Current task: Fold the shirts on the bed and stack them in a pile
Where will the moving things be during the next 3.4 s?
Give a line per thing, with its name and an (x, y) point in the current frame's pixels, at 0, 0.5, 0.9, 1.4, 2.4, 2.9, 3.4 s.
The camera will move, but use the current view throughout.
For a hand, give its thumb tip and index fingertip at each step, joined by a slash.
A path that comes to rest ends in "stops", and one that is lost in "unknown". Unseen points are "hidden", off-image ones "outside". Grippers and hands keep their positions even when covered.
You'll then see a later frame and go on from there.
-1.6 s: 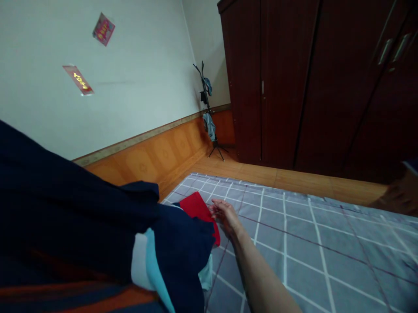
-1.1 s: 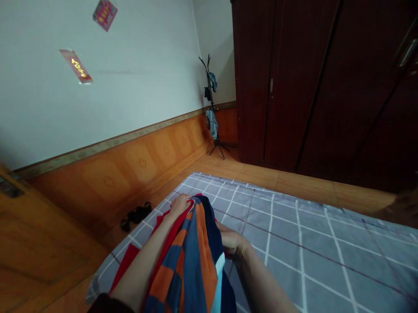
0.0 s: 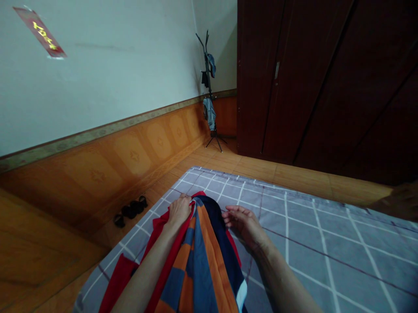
bunch of navy, orange-striped and red shirts: (193, 261) (193, 261) (195, 266) (194, 274) hidden hidden (164, 196)
left hand: (191, 202)/(191, 203) (190, 203)/(191, 200) (207, 215)/(213, 212) (222, 235)/(226, 242) unknown
right hand: (229, 211)/(227, 209) (229, 211)/(227, 209) (229, 207)/(227, 207) (219, 217)/(222, 224) (241, 206)/(238, 203) (246, 206)/(243, 204) (244, 207)/(242, 205)

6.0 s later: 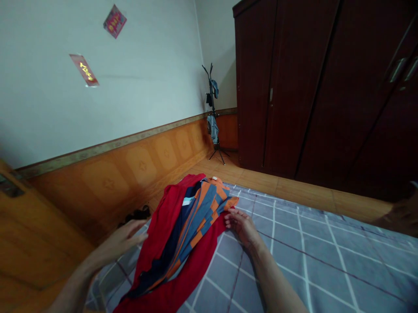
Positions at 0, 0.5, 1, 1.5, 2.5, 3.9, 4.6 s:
red T-shirt with cartoon eyes: (163, 222) (168, 207) (195, 223) (193, 228) (187, 221) (256, 259) (255, 269)
left hand: (147, 235)/(151, 225) (178, 200)/(176, 199) (206, 217)/(212, 214) (188, 263)/(196, 229) (201, 237)/(202, 234) (287, 310)/(288, 309) outside
right hand: (229, 214)/(228, 212) (220, 221)/(219, 220) unknown

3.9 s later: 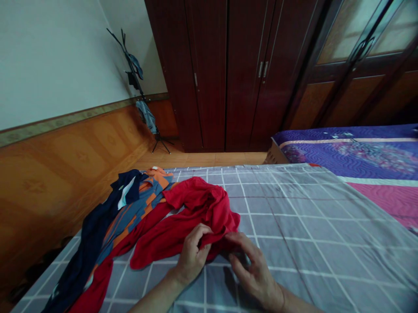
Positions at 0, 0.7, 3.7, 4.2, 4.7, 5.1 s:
red T-shirt with cartoon eyes: (193, 217) (189, 226) (205, 117) (212, 182) (218, 236) (218, 236)
left hand: (213, 238)/(215, 237) (214, 267)/(210, 249) outside/(81, 33) unknown
right hand: (232, 255)/(224, 238) (235, 250)/(227, 245) unknown

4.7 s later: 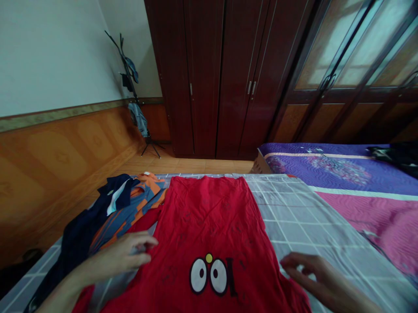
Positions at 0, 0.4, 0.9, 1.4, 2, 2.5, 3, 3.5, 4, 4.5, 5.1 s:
red T-shirt with cartoon eyes: (209, 248) (209, 248) (211, 211) (213, 210) (211, 216) (210, 217) stops
left hand: (147, 259)/(156, 247) (174, 186)/(175, 179) (178, 182)/(175, 181) (170, 176)/(167, 178) (171, 179)/(169, 175) (171, 179)/(169, 176) (170, 179)/(168, 175) (163, 178)/(162, 176) (175, 181)/(173, 183) (170, 178)/(168, 180) (170, 178)/(169, 174)

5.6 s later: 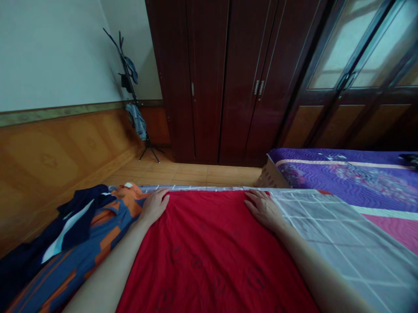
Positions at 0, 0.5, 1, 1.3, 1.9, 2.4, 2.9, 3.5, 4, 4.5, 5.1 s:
bunch of navy, orange-striped and red shirts: (78, 239) (39, 267) (6, 299) outside (63, 254) stops
red T-shirt with cartoon eyes: (210, 256) (210, 256) (210, 256) (210, 256) (211, 271) (211, 269) (211, 276) (211, 276) (209, 280) (207, 293) (203, 297)
left hand: (169, 194)/(171, 189) (135, 228)/(142, 216) (109, 240)/(130, 222) (116, 260)/(136, 249) (125, 246)/(130, 251) (140, 231)/(141, 230) (169, 218)/(162, 205) (173, 219)/(167, 204) (166, 224)/(159, 210) stops
right hand: (247, 201)/(245, 194) (246, 200)/(245, 192) (246, 200)/(245, 192) (246, 200)/(245, 192) (248, 199)/(247, 196) (254, 197)/(251, 194) (254, 197)/(251, 196) (262, 193)/(259, 189) (267, 206)/(274, 214) (300, 270)/(314, 289) outside

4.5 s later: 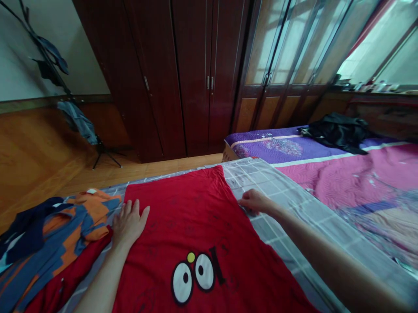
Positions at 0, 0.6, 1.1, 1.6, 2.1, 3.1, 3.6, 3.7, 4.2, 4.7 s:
red T-shirt with cartoon eyes: (186, 237) (184, 241) (185, 241) (185, 240) (187, 240) (186, 236) (189, 232) stops
right hand: (238, 201)/(244, 207) (268, 239)/(270, 245) (266, 239)/(264, 244) (239, 208)/(236, 209) (241, 203)/(241, 202) (217, 181)/(219, 174) unknown

